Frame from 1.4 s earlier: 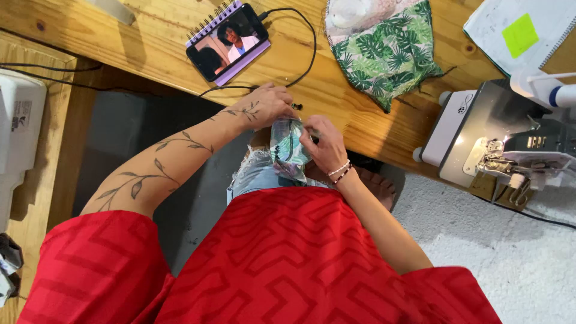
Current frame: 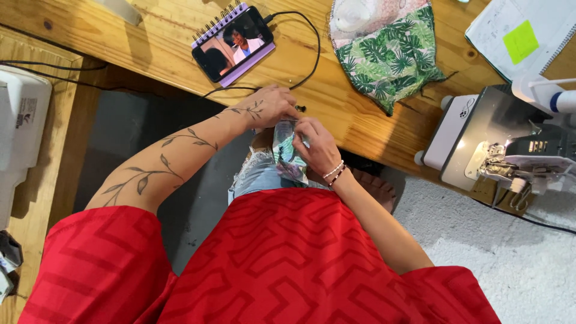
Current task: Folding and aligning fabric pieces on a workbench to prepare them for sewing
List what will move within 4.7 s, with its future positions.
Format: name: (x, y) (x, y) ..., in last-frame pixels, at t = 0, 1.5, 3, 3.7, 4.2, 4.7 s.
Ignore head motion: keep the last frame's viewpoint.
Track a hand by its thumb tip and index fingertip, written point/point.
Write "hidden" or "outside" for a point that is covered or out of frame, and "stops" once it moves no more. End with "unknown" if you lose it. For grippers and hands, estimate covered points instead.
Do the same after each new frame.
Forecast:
thin green pen: (303, 138) (302, 139) (309, 136) (343, 102) (342, 115) (342, 115)
left hand: (292, 119)/(292, 122) (290, 118)/(292, 121) (254, 89)/(230, 67) (293, 140)/(285, 139) (272, 143)/(269, 145) (274, 159)/(271, 144)
right hand: (294, 135)/(294, 131) (294, 137)/(295, 135) (307, 141)/(299, 129) (347, 114)/(346, 97) (286, 195)/(286, 178) (285, 153)/(292, 155)

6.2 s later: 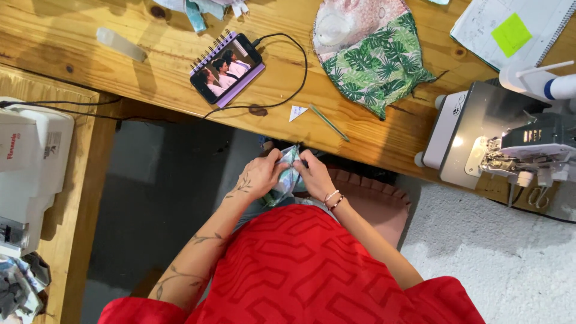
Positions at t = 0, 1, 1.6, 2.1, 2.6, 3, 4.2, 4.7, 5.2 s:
pale blue-green leaf-print fabric piece: (284, 177) (293, 155) (301, 154) (299, 152) (293, 156) stops
small white paper triangle: (297, 112) (297, 112) (294, 115) (298, 121) (294, 126) (296, 125) stops
left hand: (286, 163)/(280, 162) (284, 137)/(281, 139) (300, 143)/(301, 143) (296, 142)/(289, 129) (295, 139)/(289, 125) (295, 137)/(295, 130) (288, 125)/(292, 129) (290, 124)/(295, 127) (295, 128)/(298, 129)
right hand: (295, 162)/(299, 162) (309, 140)/(309, 134) (298, 116)/(294, 105) (304, 114)/(302, 113) (297, 127)/(297, 124) (302, 134)/(295, 128) (307, 133)/(296, 129) stops

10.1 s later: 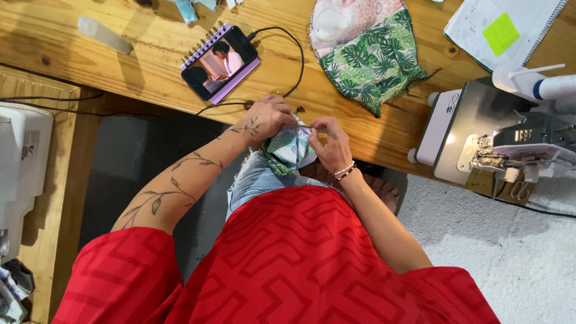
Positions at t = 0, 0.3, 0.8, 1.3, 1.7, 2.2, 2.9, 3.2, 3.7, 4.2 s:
pale blue-green leaf-print fabric piece: (289, 148) (290, 147) (288, 148) (289, 149) (286, 150) (284, 150) (291, 148) (292, 146) (290, 152) (279, 134)
thin green pen: (313, 129) (314, 131) (313, 135) (315, 135) (309, 138) (304, 140) (329, 126) (336, 111) stops
small white paper triangle: (298, 121) (299, 121) (300, 122) (300, 123) (300, 124) (298, 122) (292, 107) (289, 100) stops
left hand: (294, 120)/(292, 126) (293, 120)/(292, 126) (295, 120)/(294, 126) (294, 121)/(294, 126) (294, 123)/(294, 126) (290, 121)/(293, 125) (291, 123)/(294, 125) (282, 97)/(292, 94) (275, 147)/(271, 146) (203, 131)/(213, 139)
right hand: (313, 130)/(316, 127) (311, 133)/(314, 131) (307, 135)/(310, 133) (313, 134)/(313, 132) (303, 134)/(304, 132) (294, 141)/(296, 133) (330, 122)/(332, 120) (329, 115)/(334, 112) (299, 153)/(304, 147) (311, 100)/(304, 98)

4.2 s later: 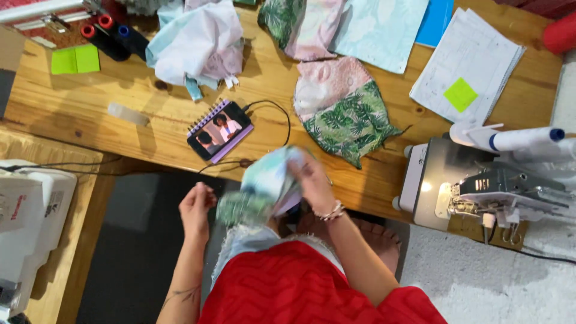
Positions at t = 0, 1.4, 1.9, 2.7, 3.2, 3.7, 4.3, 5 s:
pale blue-green leaf-print fabric piece: (263, 187) (381, 64) stops
green monstera and pink fabric piece: (342, 108) (352, 149) (282, 201) (255, 216) (234, 227) (265, 211) (282, 198) (272, 215)
left hand: (201, 185)/(210, 191) (290, 203)/(286, 189) (280, 203)/(272, 201) (228, 215)/(229, 218) (211, 215)/(216, 218) (253, 200)/(256, 204) (280, 211)/(275, 199) (256, 195)/(258, 196)
right hand: (287, 159)/(282, 156) (376, 161)/(374, 155) (281, 180)/(279, 176) (249, 206)/(247, 205) (220, 226)/(231, 228) (271, 205)/(269, 206) (292, 193)/(291, 192) (277, 198)/(277, 201)

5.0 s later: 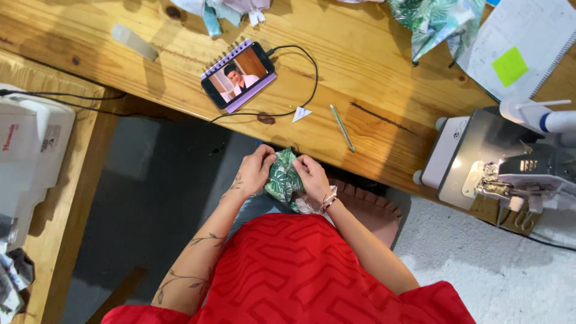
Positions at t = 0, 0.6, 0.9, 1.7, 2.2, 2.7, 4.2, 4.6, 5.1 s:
green monstera and pink fabric piece: (284, 178) (297, 170) (295, 168) (303, 160) (311, 163) (311, 165) (295, 163) stops
small white paper triangle: (301, 113) (301, 113) (301, 113) (301, 113) (302, 115) (304, 135) (296, 137) (296, 136) (305, 137)
left hand: (274, 155)/(275, 156) (286, 148)/(283, 148) (286, 146)/(287, 147) (291, 140)/(297, 138) (304, 164)/(311, 149) (302, 158)/(306, 146) (297, 132)/(307, 132) (297, 131)/(304, 134) (295, 133)/(298, 140)
right hand: (294, 161)/(293, 165) (306, 154)/(306, 155) (305, 150)/(305, 152) (311, 145)/(319, 148) (303, 123)/(304, 108) (306, 141)/(312, 127) (305, 142)/(302, 140) (305, 141)/(301, 138) (313, 147)/(312, 143)

